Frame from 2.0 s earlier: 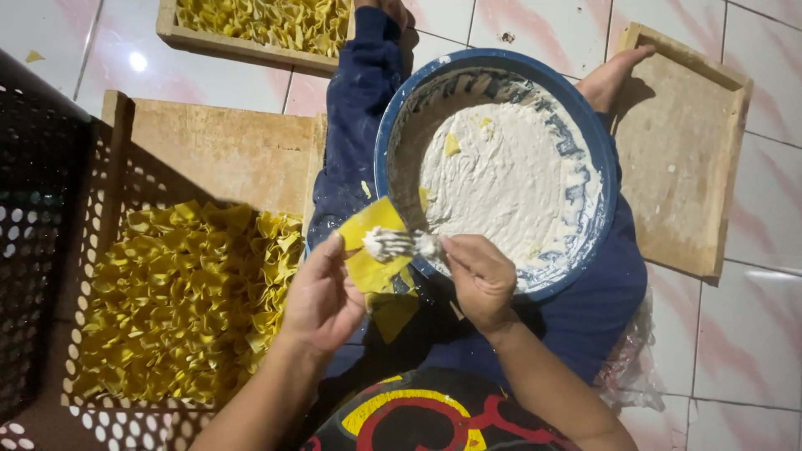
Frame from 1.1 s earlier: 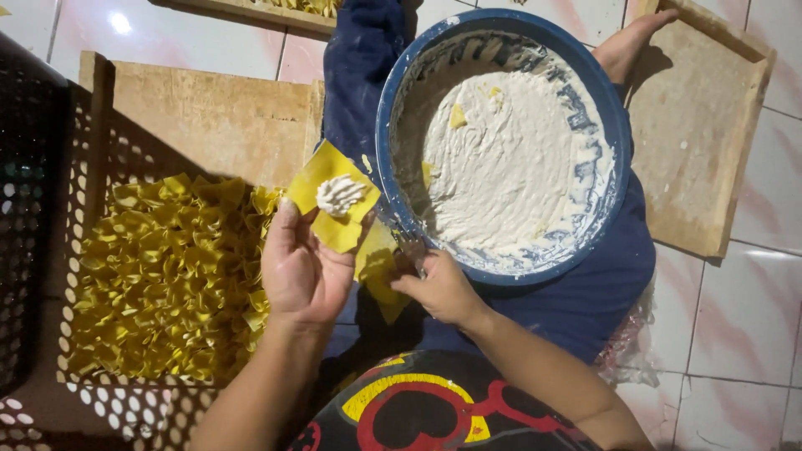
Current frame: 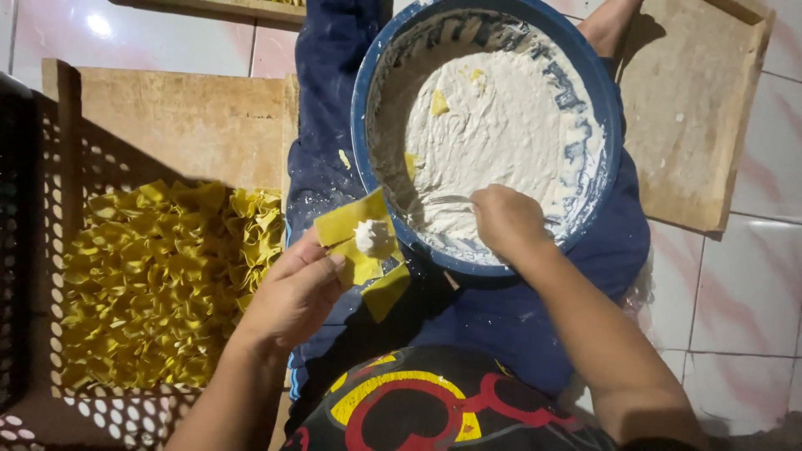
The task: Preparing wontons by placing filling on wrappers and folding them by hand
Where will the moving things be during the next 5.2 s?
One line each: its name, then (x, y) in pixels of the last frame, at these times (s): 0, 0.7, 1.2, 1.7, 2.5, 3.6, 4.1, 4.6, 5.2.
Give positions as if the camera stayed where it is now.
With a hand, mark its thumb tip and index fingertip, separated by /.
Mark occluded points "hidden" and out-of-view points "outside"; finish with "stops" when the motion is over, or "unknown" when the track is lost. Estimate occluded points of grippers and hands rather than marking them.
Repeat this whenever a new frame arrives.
metal fork: (461, 200) (469, 208) (419, 221) (424, 273) (449, 244) (451, 211) (427, 233) (412, 235) (430, 224)
yellow wonton wrapper: (360, 237) (357, 234) (379, 237) (382, 242) (380, 222) (388, 235) (389, 232) (399, 227) (203, 218)
left hand: (338, 261)/(355, 215) (322, 236)/(340, 224) (346, 238)/(359, 232) (346, 226)/(382, 225) (355, 234)/(380, 213) (374, 230)/(389, 215) (386, 230)/(382, 214) (399, 249)/(393, 218) (232, 209)/(216, 205)
right hand: (482, 206)/(476, 206) (485, 216)/(477, 209) (437, 228)/(431, 216) (407, 262)/(407, 246) (406, 224)/(410, 219) (420, 220)/(416, 201) (398, 247)/(407, 231) (394, 236)/(399, 232) (433, 229)/(427, 225)

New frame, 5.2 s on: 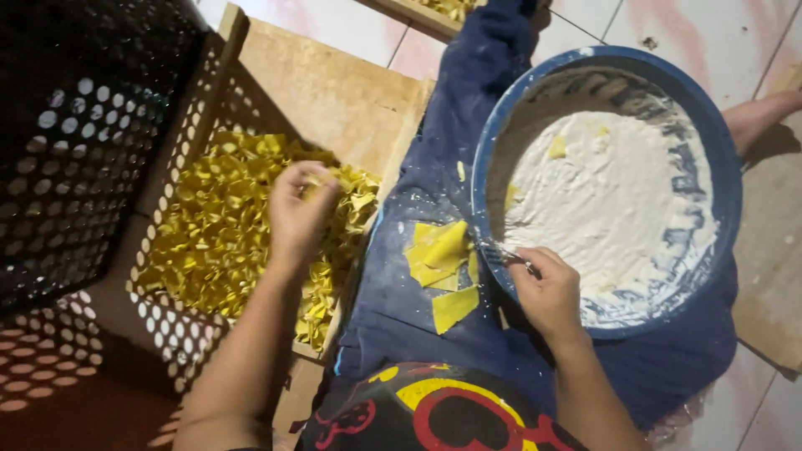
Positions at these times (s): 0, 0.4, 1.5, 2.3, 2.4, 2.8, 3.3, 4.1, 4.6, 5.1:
metal fork: (511, 257) (500, 249) (570, 297) (567, 271) (564, 271) (562, 275) (547, 274) (533, 259) (515, 287) (536, 272)
yellow wonton wrapper: (313, 187) (195, 135) hidden hidden hidden hidden hidden hidden hidden hidden
yellow wonton wrapper: (442, 247) (442, 247) (463, 248) (459, 257) (465, 256) (446, 244) (449, 247) (452, 250) (485, 262) (484, 272)
left hand: (339, 187)/(327, 178) (194, 133)/(186, 135) (466, 286)/(470, 268) (445, 255)/(444, 257) (449, 256)/(446, 258) (426, 229)/(434, 232) (447, 239)/(445, 226) (431, 227)/(446, 231) (465, 237)/(494, 253) (462, 254)/(479, 256)
right hand: (512, 262)/(509, 257) (514, 260)/(508, 257) (584, 302)/(576, 290) (582, 280)/(577, 285) (586, 282)/(581, 290) (580, 286)/(571, 289) (564, 285)/(556, 293) (542, 271)/(542, 259) (514, 270)/(511, 264) (510, 262)/(513, 257)

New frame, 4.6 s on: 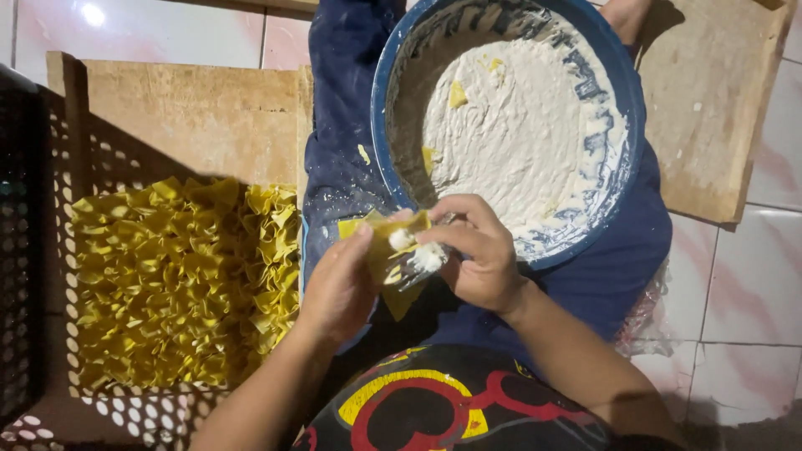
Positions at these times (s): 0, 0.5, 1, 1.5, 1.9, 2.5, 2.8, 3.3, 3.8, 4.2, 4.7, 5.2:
metal fork: (426, 261) (439, 241) (443, 250) (421, 276) (452, 260) (429, 255) (431, 248) (461, 219) (437, 207) (433, 205) (438, 205) (443, 208)
yellow wonton wrapper: (395, 242) (396, 253) (402, 266) (399, 256) (408, 258) (420, 243) (409, 239) (325, 207) (125, 165) hidden hidden hidden
left hand: (365, 224)/(402, 230) (368, 242)/(390, 236) (397, 271)/(390, 251) (408, 267)/(403, 241) (412, 264)/(406, 242) (411, 275)/(416, 230) (416, 264)/(418, 225) (326, 213)/(329, 197) (146, 156)/(153, 153) (46, 146)/(48, 132) (33, 149)/(55, 152) (202, 167)/(194, 153)
right hand: (420, 244)/(415, 238) (411, 238)/(412, 232) (406, 251)/(410, 244) (406, 259)/(404, 245) (430, 248)/(429, 243) (442, 257)/(434, 236) (457, 260)/(440, 236) (469, 225)/(463, 212) (445, 222)/(442, 212) (444, 224)/(440, 213) (447, 220)/(443, 210) (445, 214)/(440, 207)

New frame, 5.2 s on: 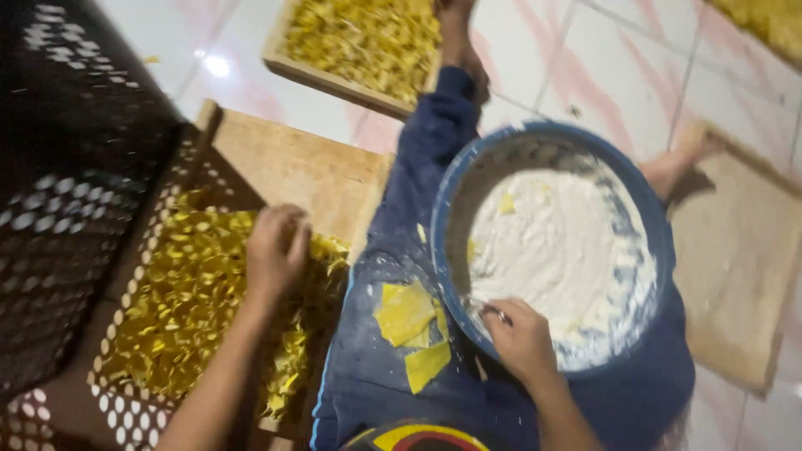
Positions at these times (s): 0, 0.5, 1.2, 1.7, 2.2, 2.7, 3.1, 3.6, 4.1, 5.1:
metal fork: (489, 309) (520, 303) (495, 314) (482, 310) (502, 301) (518, 313) (548, 314) (520, 287) (521, 289) (512, 319)
yellow wonton wrapper: (405, 313) (399, 313) (394, 317) (361, 287) (400, 308) (439, 328) (460, 325) (477, 332) (455, 288) (470, 287)
torn yellow wrapper piece: (426, 365) (426, 365) (426, 365) (426, 365) (439, 358) (476, 337) (509, 332) (499, 339) hidden hidden
left hand: (302, 229)/(301, 217) (411, 352)/(419, 334) (388, 311)/(393, 310) (377, 287)/(371, 286) (433, 396)/(437, 387) (467, 326)/(463, 325) (487, 318)/(485, 314) (493, 297)/(500, 315) (467, 301)/(469, 279) (479, 290)/(487, 265)
right hand: (489, 316)/(486, 307) (538, 318)/(528, 310) (516, 328)/(510, 335) (504, 329)/(495, 331) (514, 325)/(509, 320) (508, 347)/(516, 312) (529, 326)/(534, 312) (512, 325)/(517, 311) (539, 312)/(524, 299) (505, 310)/(508, 296)

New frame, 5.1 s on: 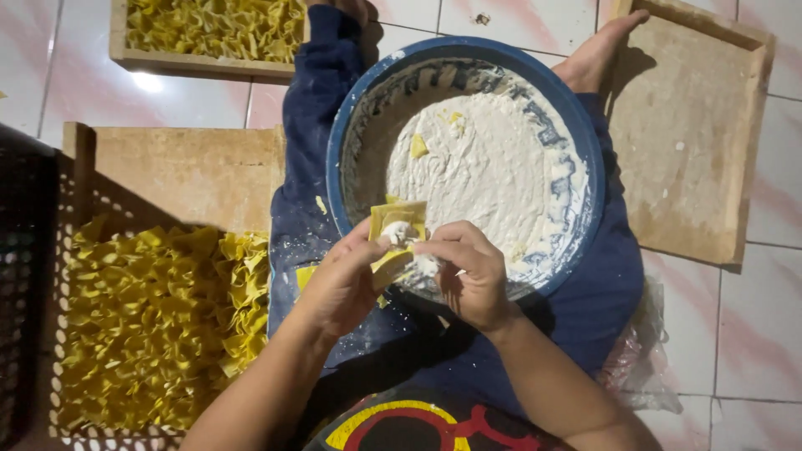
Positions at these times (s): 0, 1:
metal fork: (426, 264) (469, 268)
yellow wonton wrapper: (397, 238) (418, 263)
left hand: (384, 244)/(398, 212) (405, 272)/(406, 255)
right hand: (419, 256)/(415, 241) (434, 252)/(438, 246)

